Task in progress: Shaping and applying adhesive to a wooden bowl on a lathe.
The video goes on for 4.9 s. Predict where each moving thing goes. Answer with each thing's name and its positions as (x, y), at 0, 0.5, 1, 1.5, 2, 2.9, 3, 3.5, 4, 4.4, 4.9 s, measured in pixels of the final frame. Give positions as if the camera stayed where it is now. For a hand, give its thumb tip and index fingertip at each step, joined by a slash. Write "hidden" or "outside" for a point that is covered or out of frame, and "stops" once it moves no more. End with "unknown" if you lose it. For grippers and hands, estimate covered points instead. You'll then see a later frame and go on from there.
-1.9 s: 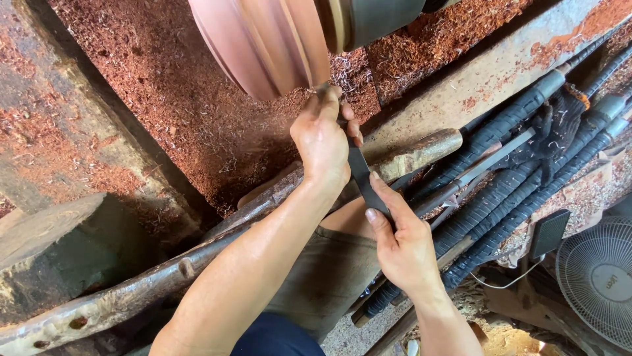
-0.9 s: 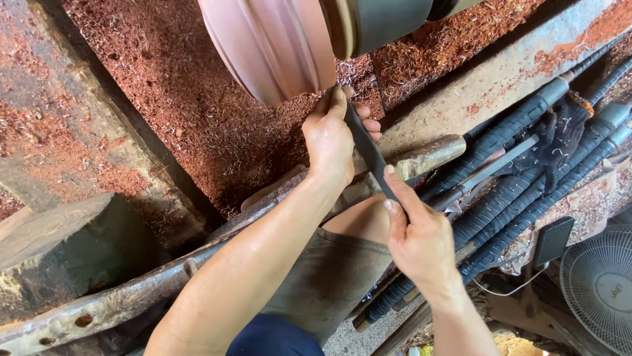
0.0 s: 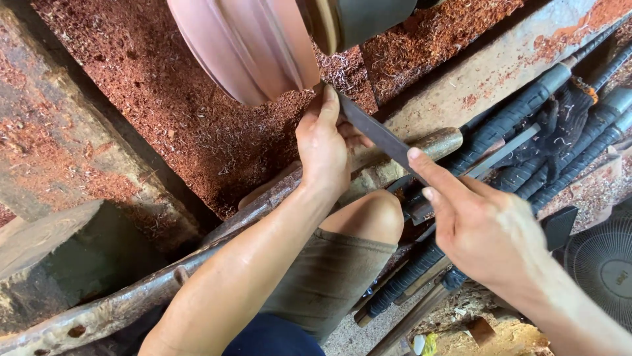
flat dark steel scraper with a curved tip: (385, 140) (363, 143) (357, 139) (356, 141) (343, 171) (330, 177) (330, 177) (330, 180) (337, 181) (365, 180) (499, 210)
left hand: (327, 90)/(345, 105) (311, 95)/(326, 97) (307, 96)/(323, 97) (308, 96)/(321, 98) (330, 100)/(340, 104) (325, 100)/(334, 112) (326, 101)/(335, 114) (325, 103)/(336, 113) (328, 101)/(337, 108) (341, 132)/(344, 141) (305, 71)/outside
right hand: (435, 195)/(414, 150) (395, 180)/(387, 152) (394, 178)/(383, 149) (394, 178)/(383, 148) (352, 230)/(356, 185) (329, 230)/(340, 192) (329, 231)/(340, 192) (330, 226)/(340, 188) (337, 229)/(346, 189) (379, 244)/(390, 204) (469, 228)/(488, 222)

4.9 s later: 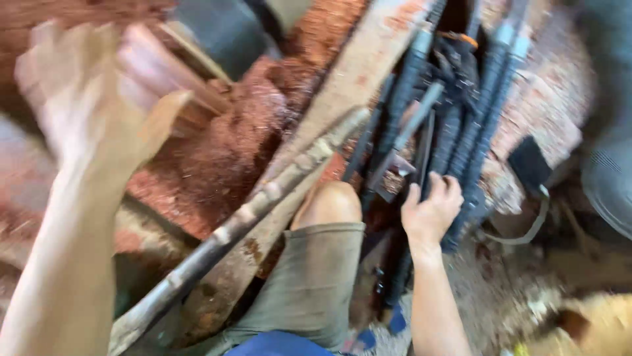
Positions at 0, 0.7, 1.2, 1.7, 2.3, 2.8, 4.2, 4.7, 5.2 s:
flat dark steel scraper with a curved tip: (426, 158) (413, 162) stops
flat dark steel chisel with a pointed tip: hidden hidden (435, 136) (321, 200) (303, 206) (277, 173) (263, 155) (266, 151) (276, 146)
long notched tool rest bar with holes: (212, 247) (212, 247) (190, 248) (196, 264) (205, 257) (209, 235) stops
left hand: (178, 102)/(109, 46) (224, 90)/(151, 26) (284, 193)/(264, 153) (295, 160)/(306, 166) (278, 211)/(266, 177) (246, 135)/(261, 137) (242, 122)/(254, 123) stops
right hand: (410, 184)/(422, 171) (367, 159)/(355, 157) (414, 139)/(413, 133) (332, 241)/(346, 200) (331, 248)/(324, 213) (297, 205)/(288, 176) (284, 189)/(275, 164) (294, 180)/(285, 158) (307, 170)/(297, 150)

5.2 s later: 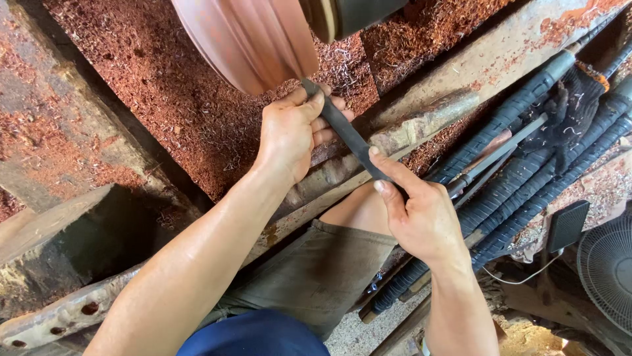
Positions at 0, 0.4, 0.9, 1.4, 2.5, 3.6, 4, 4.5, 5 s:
flat dark steel scraper with a curved tip: (478, 184) (478, 184) (478, 184) (478, 184) (478, 184) (478, 184) (478, 184) (478, 184) (470, 239)
flat dark steel chisel with a pointed tip: (350, 136) (351, 136) (350, 136) (331, 149) (335, 146) (416, 203) (481, 191) (480, 185) (478, 180)
long notched tool rest bar with holes: (242, 227) (242, 227) (242, 227) (242, 227) (242, 227) (242, 227) (242, 227) (242, 227) (246, 214)
left hand: (316, 93)/(328, 88) (318, 92)/(329, 87) (318, 92)/(330, 88) (312, 92)/(326, 96) (313, 91)/(326, 92) (284, 19)/outside (263, 29)/outside (304, 90)/outside (287, 209)/(283, 157)
right hand: (379, 184)/(375, 152) (378, 185)/(376, 152) (377, 188)/(374, 156) (347, 205)/(348, 174) (359, 203)/(359, 170) (417, 250)/(430, 223) (449, 219)/(472, 208) (426, 225)/(458, 205) (445, 272)/(455, 253)

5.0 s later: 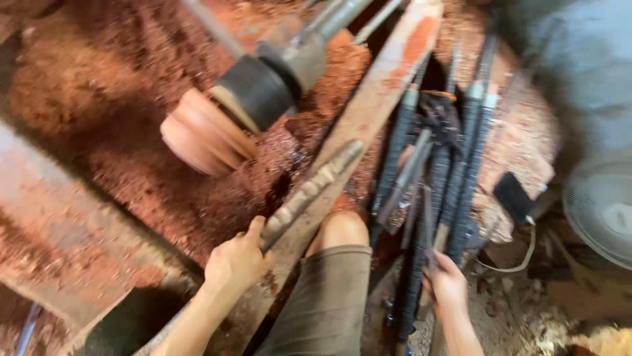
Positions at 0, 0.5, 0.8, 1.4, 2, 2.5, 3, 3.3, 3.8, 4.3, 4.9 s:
flat dark steel scraper with a curved tip: (429, 232) (304, 196) (281, 189) (277, 191) (280, 194) (280, 192) (297, 168) (295, 163) (293, 159) (298, 167) (279, 181)
long notched tool rest bar with holes: (237, 265) (216, 284) (209, 290) stops
left hand: (267, 251)/(254, 215) (282, 165)/(292, 165) (264, 156)/(278, 158) (261, 155)/(269, 162) (264, 157)/(270, 156) (265, 158)/(271, 156) (258, 155)/(272, 153) (257, 151)/(271, 148) (257, 149)/(272, 151) (259, 152)/(273, 152) (248, 158)/(259, 157)
right hand: (426, 269)/(428, 251) (326, 239)/(327, 209) (303, 230)/(303, 203) (298, 224)/(296, 201) (302, 231)/(300, 208) (307, 225)/(303, 198) (329, 184)/(322, 166) (328, 176)/(320, 159) (326, 171)/(316, 156) (330, 185)/(322, 167) (317, 213)/(308, 189)

